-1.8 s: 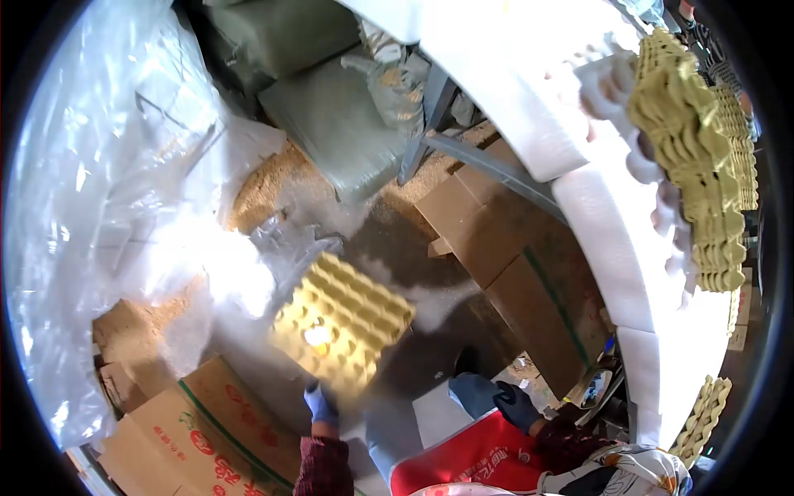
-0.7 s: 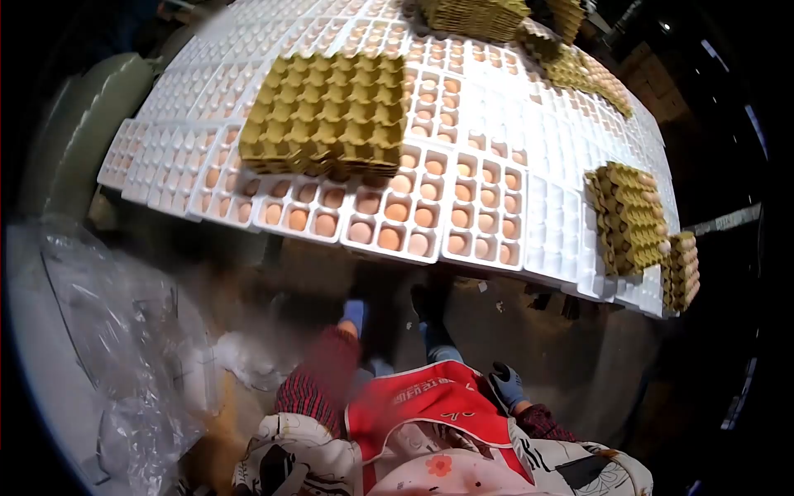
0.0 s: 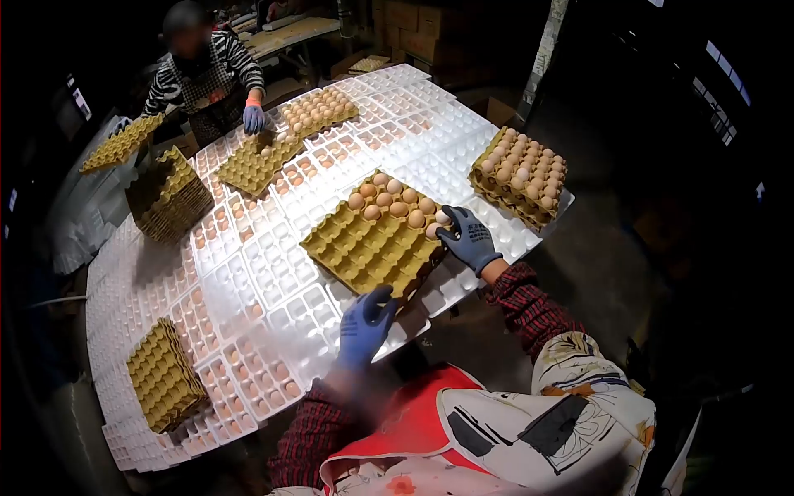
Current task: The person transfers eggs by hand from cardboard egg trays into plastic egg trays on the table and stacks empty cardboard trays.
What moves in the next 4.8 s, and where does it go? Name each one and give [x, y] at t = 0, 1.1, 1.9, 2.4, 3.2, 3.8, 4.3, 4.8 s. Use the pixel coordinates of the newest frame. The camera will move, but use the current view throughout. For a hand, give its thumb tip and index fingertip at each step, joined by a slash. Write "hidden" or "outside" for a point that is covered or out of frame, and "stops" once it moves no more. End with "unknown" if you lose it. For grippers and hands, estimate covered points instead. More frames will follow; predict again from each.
handful of brown eggs: hidden [400, 210] [342, 213] [216, 314] [221, 288] hidden hidden hidden
handful of brown eggs: [437, 223] [428, 199] [386, 193] [294, 240] [232, 284] hidden hidden hidden
handful of brown eggs: hidden hidden hidden hidden [336, 195] [351, 194] [361, 182] [368, 172]
handful of brown eggs: hidden hidden hidden hidden [355, 191] [379, 197] [395, 180] [408, 194]
left hand: [393, 303]/[388, 292] [421, 220]/[411, 211] [351, 216]/[339, 212] [220, 312]/[212, 307] [226, 280]/[224, 267] [357, 205]/[345, 190] [361, 175]/[358, 172] [367, 165]/[367, 163]
right hand: [437, 235]/[441, 214] [438, 200]/[427, 190] [401, 207]/[389, 204] [294, 251]/[296, 232] [246, 294]/[242, 275] [375, 201]/[386, 196] [387, 187]/[393, 175] [402, 200]/[418, 187]

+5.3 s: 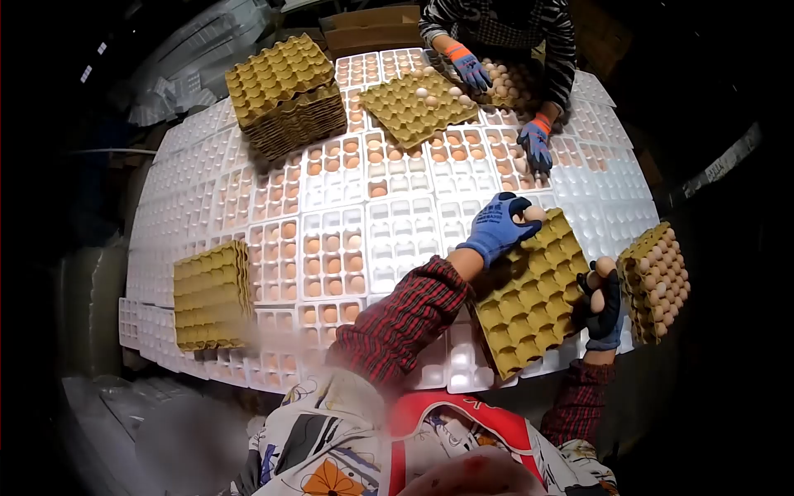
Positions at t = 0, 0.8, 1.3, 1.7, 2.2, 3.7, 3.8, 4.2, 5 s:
yellow cardboard egg tray: [531, 295] [531, 295] [531, 295] [523, 285] [229, 261] [206, 293] stops
handful of brown eggs: [528, 216] [293, 221] [310, 206] hidden hidden hidden hidden hidden hidden
handful of brown eggs: [600, 283] [330, 197] hidden hidden hidden hidden hidden hidden hidden
handful of brown eggs: hidden hidden hidden hidden hidden [513, 342] [515, 344] [514, 346] [487, 317]
handful of brown eggs: hidden hidden hidden hidden hidden [541, 346] [541, 342] [544, 344] [528, 310]
left hand: [534, 224]/[521, 209] [294, 206]/[299, 203] [323, 204]/[319, 189] [463, 340]/[469, 321] [220, 323]/[231, 308] [518, 371]/[517, 357] [522, 368]/[521, 354] [511, 350]/[508, 340] [506, 328]/[497, 311]
right hand: [599, 280]/[593, 265] [324, 205]/[325, 191] [347, 228]/[357, 200] [588, 267]/[590, 276] [458, 298]/[454, 269] [545, 348]/[545, 327] [535, 363]/[532, 348] [547, 351]/[544, 339] [530, 318]/[523, 298]

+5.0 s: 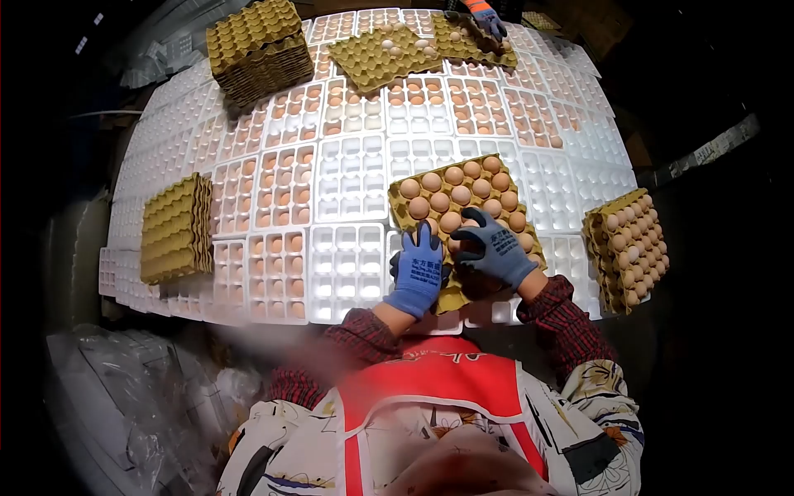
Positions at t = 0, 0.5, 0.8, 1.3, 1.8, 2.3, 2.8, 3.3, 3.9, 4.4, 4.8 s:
handful of brown eggs: [418, 246] [373, 214] [303, 113] [279, 118] hidden hidden hidden hidden hidden hidden hidden
handful of brown eggs: [463, 242] [453, 221] [370, 178] [340, 107] [347, 105] hidden hidden hidden hidden hidden hidden
handful of brown eggs: hidden hidden hidden hidden hidden [426, 226] [432, 225] [473, 252] [449, 209] [329, 204] [330, 196]
handful of brown eggs: hidden hidden hidden hidden hidden [480, 270] [528, 288] [545, 280] [539, 263] [359, 207] [365, 192]
left hand: [443, 263]/[433, 243] [384, 222]/[374, 203] [310, 118]/[300, 111] [284, 110]/[280, 108] [289, 116]/[289, 107] [423, 235]/[425, 215] [450, 229]/[450, 220] [476, 253]/[480, 235] [452, 223]/[450, 216] [328, 207]/[322, 196] [330, 194]/[335, 184]
right hand: [466, 250]/[458, 228] [453, 230]/[456, 215] [367, 173]/[372, 173] [329, 106]/[348, 96] [339, 103]/[344, 94] [455, 269]/[473, 256] [531, 283]/[535, 271] [554, 280]/[558, 263] [529, 263]/[544, 260] [348, 212]/[362, 201] [349, 183]/[358, 164]

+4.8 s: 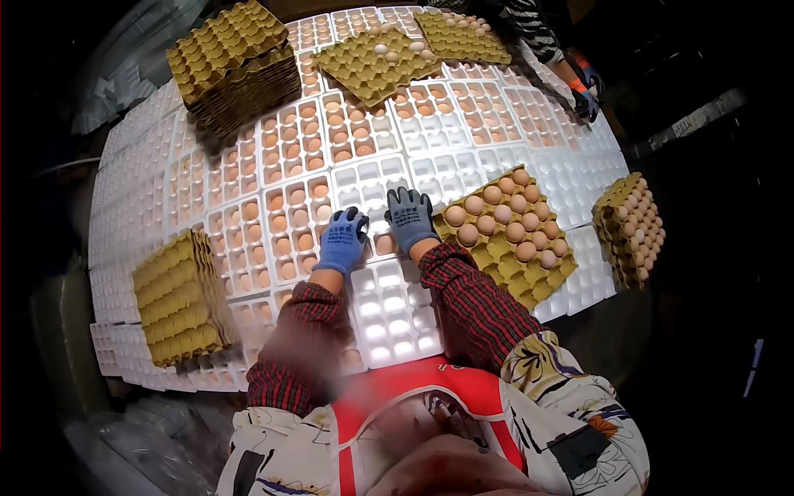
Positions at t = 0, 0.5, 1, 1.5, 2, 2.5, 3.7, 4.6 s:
handful of brown eggs: hidden [474, 229] [524, 236] [513, 228] [461, 229] [395, 346] hidden hidden
handful of brown eggs: hidden [559, 256] [591, 264] [596, 249] [555, 227] [429, 325] hidden hidden
handful of brown eggs: hidden hidden hidden hidden hidden [464, 210] [450, 219] [470, 202]
handful of brown eggs: hidden hidden hidden hidden hidden [524, 227] [525, 215] [493, 190]
left hand: [363, 231]/[365, 218] [433, 224]/[430, 204] [542, 246]/[537, 231] [527, 232]/[526, 213] [471, 238]/[461, 225] [407, 357]/[400, 341] [467, 213]/[461, 205] [479, 210]/[466, 197]
right hand: [382, 215]/[388, 193] [527, 281]/[539, 264] [590, 258]/[588, 245] [597, 241]/[589, 226] [547, 233]/[558, 220] [434, 345]/[429, 335] [519, 216]/[520, 205] [493, 191]/[488, 184]

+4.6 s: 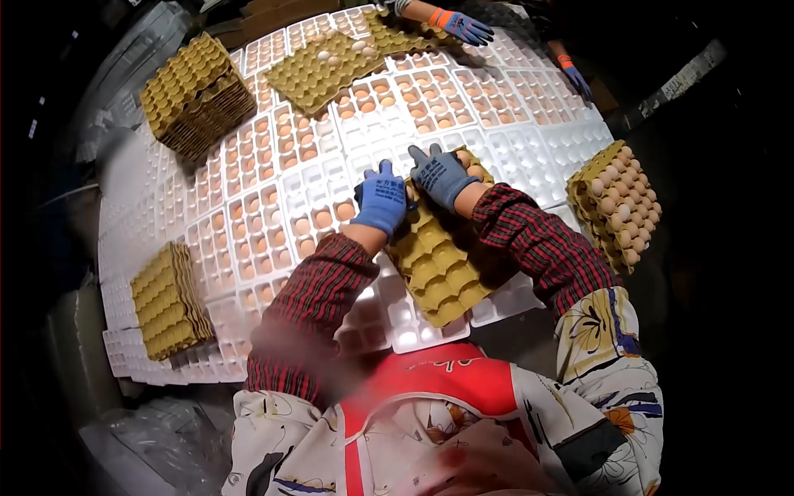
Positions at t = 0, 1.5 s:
handful of brown eggs: [403, 192] [456, 193]
handful of brown eggs: [426, 177] [489, 190]
left hand: [408, 200]/[395, 188] [477, 219]/[467, 206]
right hand: [426, 178]/[421, 172] [483, 192]/[489, 178]

